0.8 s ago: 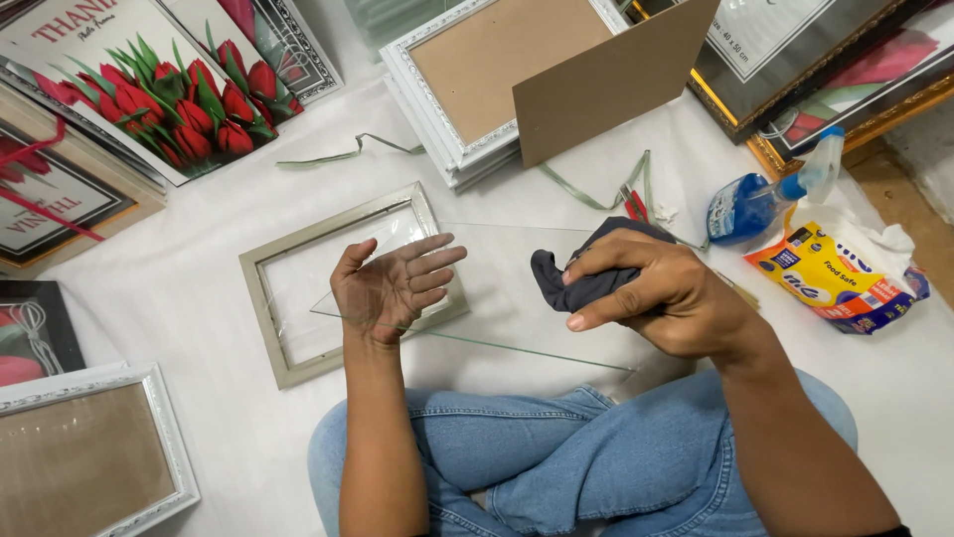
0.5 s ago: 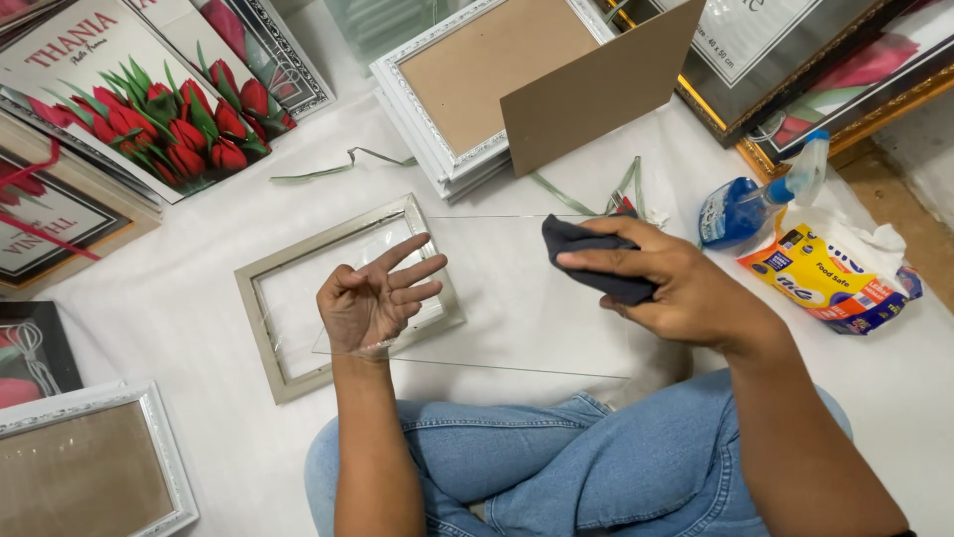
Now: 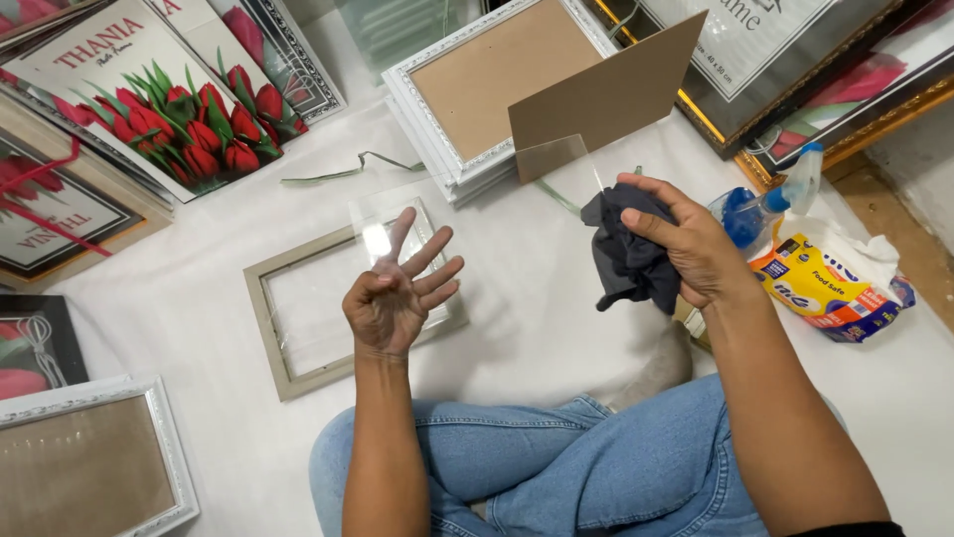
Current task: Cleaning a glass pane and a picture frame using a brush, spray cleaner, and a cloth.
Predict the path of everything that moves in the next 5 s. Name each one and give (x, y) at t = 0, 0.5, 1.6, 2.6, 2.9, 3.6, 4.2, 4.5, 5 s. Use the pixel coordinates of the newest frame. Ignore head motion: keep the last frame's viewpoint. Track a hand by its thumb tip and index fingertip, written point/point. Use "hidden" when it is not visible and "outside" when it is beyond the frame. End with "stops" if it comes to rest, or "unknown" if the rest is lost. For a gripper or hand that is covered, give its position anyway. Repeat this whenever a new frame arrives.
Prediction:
clear glass pane: (492, 257) (526, 245) (560, 265) (599, 286) (582, 283) (570, 283) (601, 295) (587, 298) (510, 296)
dark grey cloth: (632, 248) (690, 193) (559, 221) (601, 253) (641, 223) (564, 231) (592, 271) (629, 246) (717, 196)
left hand: (387, 286)/(409, 215) (407, 247)/(446, 226) (472, 260)/(509, 257) (538, 291)/(557, 267) (519, 288)/(540, 263) (507, 277)/(527, 256) (553, 313)/(572, 279) (523, 307)/(546, 279) (429, 284)/(458, 262)
right hand: (627, 214)/(627, 176) (666, 188)/(694, 143) (527, 257)/(528, 209) (590, 223)/(601, 206) (638, 183)/(647, 178) (574, 240)/(559, 199) (604, 237)/(581, 236) (654, 198)/(622, 215) (785, 149)/(736, 169)

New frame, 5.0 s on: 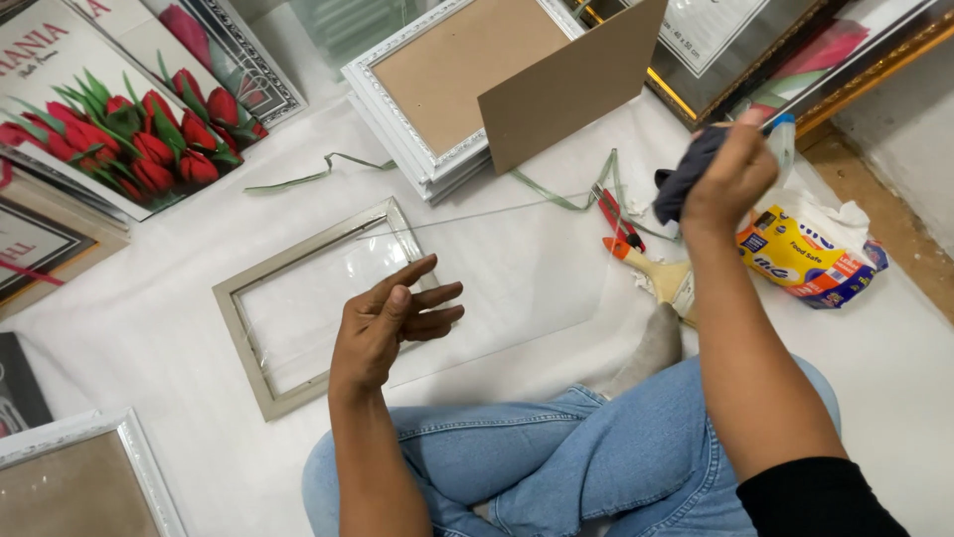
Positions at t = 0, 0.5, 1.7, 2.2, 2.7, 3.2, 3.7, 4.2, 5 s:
clear glass pane: (489, 291) (513, 241) (505, 242) (521, 253) (511, 269) (506, 263) (496, 267) (505, 265) (489, 260)
dark grey cloth: (687, 175) (503, 267) (494, 283) (505, 259) (498, 263) (519, 277) (510, 273) (506, 279) (588, 234)
left hand: (405, 285)/(433, 260) (424, 266)/(438, 240) (403, 263)/(420, 239) (426, 266)/(457, 248) (412, 255)/(485, 281) (387, 254)/(440, 234) (388, 256)/(435, 237) (384, 259)/(437, 241) (339, 258)/(399, 235)
right hand: (751, 124)/(704, 146) (461, 309)/(448, 259) (463, 302)/(451, 254) (475, 273)/(465, 226) (453, 288)/(439, 235) (493, 288)/(479, 242) (480, 284)/(473, 236) (464, 304)/(458, 252) (562, 239)/(584, 161)

